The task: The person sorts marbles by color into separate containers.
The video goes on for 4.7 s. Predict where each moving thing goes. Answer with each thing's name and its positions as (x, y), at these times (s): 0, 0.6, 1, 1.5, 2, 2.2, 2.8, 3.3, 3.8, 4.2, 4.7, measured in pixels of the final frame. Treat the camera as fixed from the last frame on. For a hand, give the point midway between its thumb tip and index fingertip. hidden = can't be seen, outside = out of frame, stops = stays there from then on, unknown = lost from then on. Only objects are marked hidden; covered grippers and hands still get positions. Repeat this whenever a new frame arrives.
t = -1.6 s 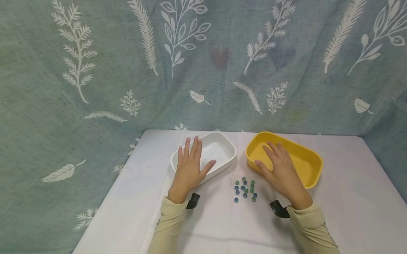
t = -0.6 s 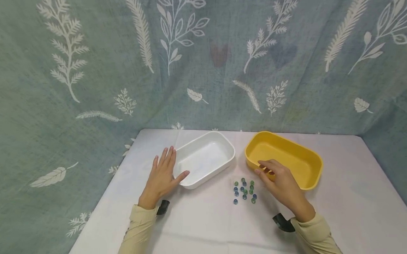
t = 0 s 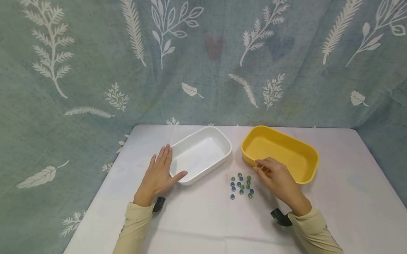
blue glass marble: (252, 191) (252, 191) (252, 191) (251, 190) (251, 190) (251, 190) (252, 186) (249, 178) (244, 170) (239, 163) (230, 156)
right hand: (246, 167) (246, 184) (245, 189) (243, 191) (243, 191) (243, 191) (244, 188) (241, 180) (236, 172) (232, 165) (222, 158)

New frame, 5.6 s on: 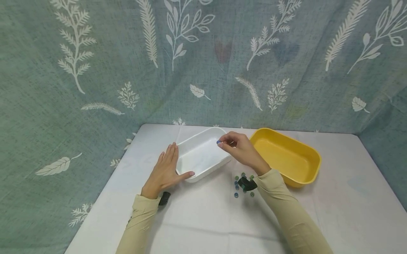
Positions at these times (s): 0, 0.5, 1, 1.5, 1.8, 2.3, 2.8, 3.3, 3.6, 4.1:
blue glass marble: (219, 143) (214, 137) (205, 138) (197, 140) (193, 142) (191, 146) (189, 150) (188, 151) (187, 151) (177, 156)
right hand: (211, 144) (204, 141) (197, 139) (193, 139) (191, 142) (189, 146) (188, 149) stops

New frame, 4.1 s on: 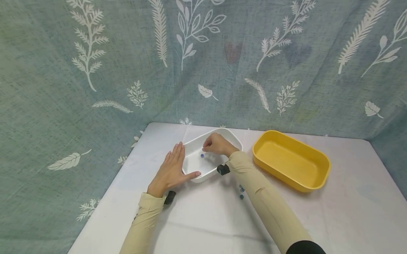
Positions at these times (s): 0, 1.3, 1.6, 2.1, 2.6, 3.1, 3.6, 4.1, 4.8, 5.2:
right hand: (196, 149) (211, 146) (219, 151) (231, 165) (238, 180) (236, 189) (236, 193) (235, 196) stops

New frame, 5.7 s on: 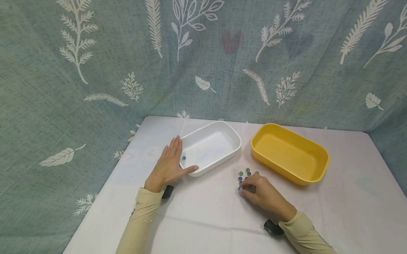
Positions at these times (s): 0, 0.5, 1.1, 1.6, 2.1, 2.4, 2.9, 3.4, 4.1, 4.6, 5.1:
blue glass marble: (240, 189) (241, 186) (239, 175) (234, 163) (229, 152) (223, 147) (216, 143) (210, 140) (201, 138) (195, 140) (192, 145)
right hand: (232, 190) (234, 188) (232, 177) (228, 165) (222, 154) (218, 149) (211, 143) (205, 138) (196, 135) (191, 137) (191, 140)

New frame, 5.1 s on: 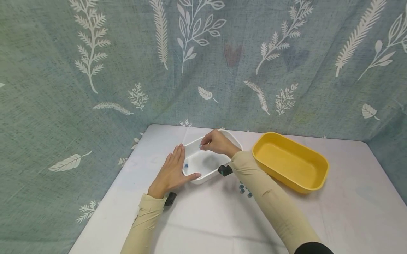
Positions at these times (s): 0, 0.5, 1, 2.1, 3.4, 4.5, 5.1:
blue glass marble: (201, 147) (189, 162) stops
right hand: (194, 147) (192, 150) (193, 146) (223, 160) (245, 189) (243, 194) (243, 194)

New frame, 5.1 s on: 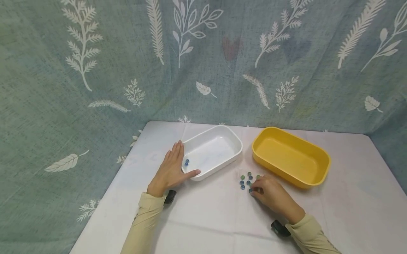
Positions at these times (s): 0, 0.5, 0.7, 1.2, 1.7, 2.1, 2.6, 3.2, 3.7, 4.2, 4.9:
blue glass marble: (251, 190) (250, 190) (251, 189) (250, 186) (247, 176) (244, 164) (232, 151) (217, 139) (207, 136) (202, 135) (200, 138)
right hand: (243, 191) (243, 191) (242, 191) (244, 187) (240, 178) (236, 166) (225, 154) (210, 141) (200, 137) (195, 135) (192, 138)

